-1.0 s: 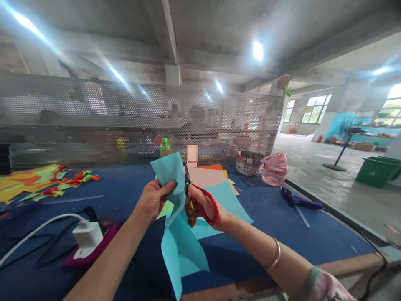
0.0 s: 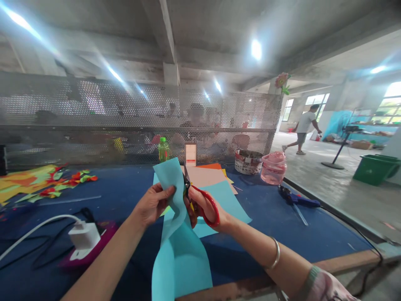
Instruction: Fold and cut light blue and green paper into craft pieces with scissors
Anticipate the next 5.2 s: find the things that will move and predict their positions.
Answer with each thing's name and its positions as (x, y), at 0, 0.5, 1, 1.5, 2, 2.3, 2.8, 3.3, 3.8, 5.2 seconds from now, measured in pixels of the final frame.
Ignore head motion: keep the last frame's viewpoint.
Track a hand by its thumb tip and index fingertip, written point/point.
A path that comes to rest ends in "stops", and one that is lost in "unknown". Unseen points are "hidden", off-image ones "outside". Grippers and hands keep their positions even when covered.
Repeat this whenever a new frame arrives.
red-handled scissors: (194, 198) (194, 200) (193, 202) (193, 202) (193, 200) (193, 200) (195, 200) (195, 201) (196, 200) (207, 190)
wide light blue paper strip: (179, 226) (178, 227) (178, 228) (178, 229) (181, 229) (182, 229) (183, 230) (183, 231) (186, 230) (188, 228)
right hand: (188, 187)/(186, 208) (181, 198)/(191, 212) (182, 194)/(187, 212) (182, 194)/(185, 214) (184, 194)/(188, 209) (185, 193)/(187, 210) (188, 191)/(188, 208) (188, 192)/(187, 209) (190, 191)/(189, 209) (204, 178)/(200, 196)

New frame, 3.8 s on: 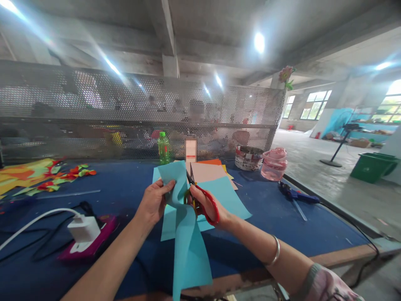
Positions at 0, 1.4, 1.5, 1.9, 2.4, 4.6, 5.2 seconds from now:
red-handled scissors: (197, 195) (209, 185) (215, 178) (218, 179) (205, 184) (212, 186) (217, 179)
wide light blue paper strip: (187, 224) (189, 222) (188, 222) (193, 222) (195, 218) (198, 209) (201, 201)
narrow light blue paper strip: hidden hidden hidden (180, 219) (176, 216) hidden (132, 196)
left hand: (179, 183)/(178, 179) (183, 187)/(181, 183) (180, 186)/(179, 182) (171, 180)/(171, 176) (166, 179)/(167, 176) unknown
right hand: (191, 186)/(190, 204) (205, 173)/(201, 191) (209, 168)/(208, 184) (207, 185)/(213, 181) (196, 194)/(203, 188) (203, 190)/(208, 188) (207, 183)/(213, 182)

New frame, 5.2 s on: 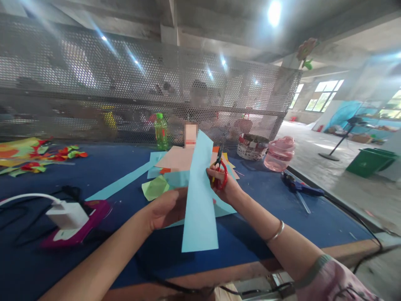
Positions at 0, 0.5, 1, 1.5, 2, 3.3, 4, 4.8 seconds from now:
red-handled scissors: (219, 167) (219, 169) (205, 180) (197, 192) (200, 186) (194, 195) stops
wide light blue paper strip: (200, 190) (193, 180) (189, 195) (168, 184) (163, 168) (135, 151) (154, 148) (137, 135)
left hand: (200, 191)/(207, 191) (189, 180)/(188, 178) (186, 177)/(186, 171) (153, 163)/(152, 154) (176, 173)/(174, 168) (149, 163)/(148, 151) (169, 171)/(170, 162) (171, 171)/(167, 162)
right hand: (207, 171)/(214, 170) (214, 160)/(210, 173) (193, 186)/(204, 188) (187, 200)/(199, 201) (188, 194)/(198, 192) (196, 187)/(190, 211) (191, 191)/(190, 211) (197, 190)/(189, 206)

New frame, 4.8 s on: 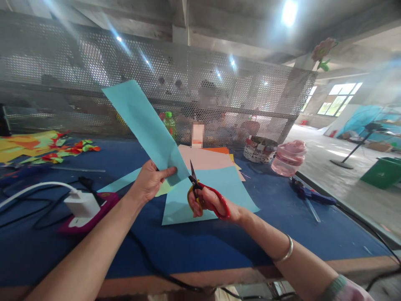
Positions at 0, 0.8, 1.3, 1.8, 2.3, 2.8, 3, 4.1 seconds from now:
red-handled scissors: (201, 192) (204, 190) (205, 188) (207, 186) (209, 190) (207, 191) (207, 192) (203, 198)
wide light blue paper strip: (148, 131) (149, 129) (160, 133) (166, 137) (173, 138) (177, 140) (178, 139) (171, 154)
left hand: (179, 168)/(175, 159) (181, 171)/(179, 162) (185, 178)/(184, 169) (188, 181)/(190, 175) (191, 184)/(193, 176) (190, 183)/(193, 176) (190, 183)/(192, 175) (176, 162)/(176, 158)
right hand: (204, 189)/(195, 204) (207, 186)/(197, 202) (210, 181)/(200, 201) (205, 183)/(202, 200) (196, 196)/(203, 202) (195, 196)/(202, 203) (196, 198)/(202, 204) (195, 193)/(198, 213)

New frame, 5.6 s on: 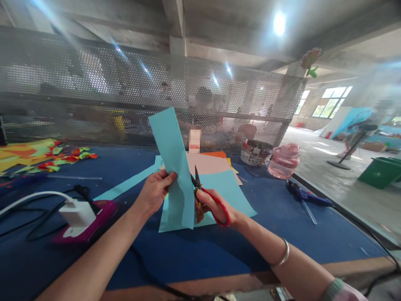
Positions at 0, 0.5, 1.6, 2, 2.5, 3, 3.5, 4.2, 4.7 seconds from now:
wide light blue paper strip: (175, 167) (177, 168) (180, 180) (176, 189) (177, 192) (177, 191) (176, 195) (177, 197) (177, 194)
left hand: (179, 174)/(180, 170) (182, 176)/(184, 173) (185, 178)/(187, 176) (172, 166)/(173, 166) (175, 168)/(173, 166) stops
right hand: (196, 190)/(199, 211) (198, 188)/(200, 209) (193, 200)/(199, 207) (188, 207)/(200, 224) (195, 192)/(187, 215) (196, 192)/(188, 216) (195, 192)/(190, 214) stops

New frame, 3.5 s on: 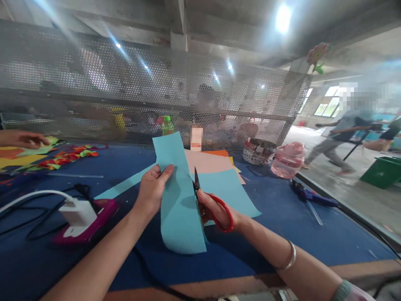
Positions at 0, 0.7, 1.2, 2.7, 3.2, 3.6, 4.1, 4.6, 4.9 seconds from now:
red-handled scissors: (204, 201) (204, 201) (204, 199) (211, 192) (211, 191) (209, 196) (204, 203) (205, 200) (206, 198)
wide light blue paper strip: (179, 194) (180, 197) (180, 194) (185, 206) (185, 205) (189, 215) (185, 218) stops
left hand: (178, 167)/(175, 166) (180, 168)/(177, 166) (178, 167)/(175, 166) (190, 176)/(191, 172) (190, 177)/(189, 174) (186, 174)/(187, 171) (182, 169)/(182, 168) (185, 169)/(182, 169) (188, 173)/(186, 172)
right hand: (199, 192)/(193, 214) (199, 190)/(193, 214) (200, 189)/(194, 212) (206, 182)/(202, 208) (203, 185)/(202, 202) (195, 204)/(203, 210) (194, 197)/(199, 218) (198, 190)/(198, 213) (199, 190)/(199, 212)

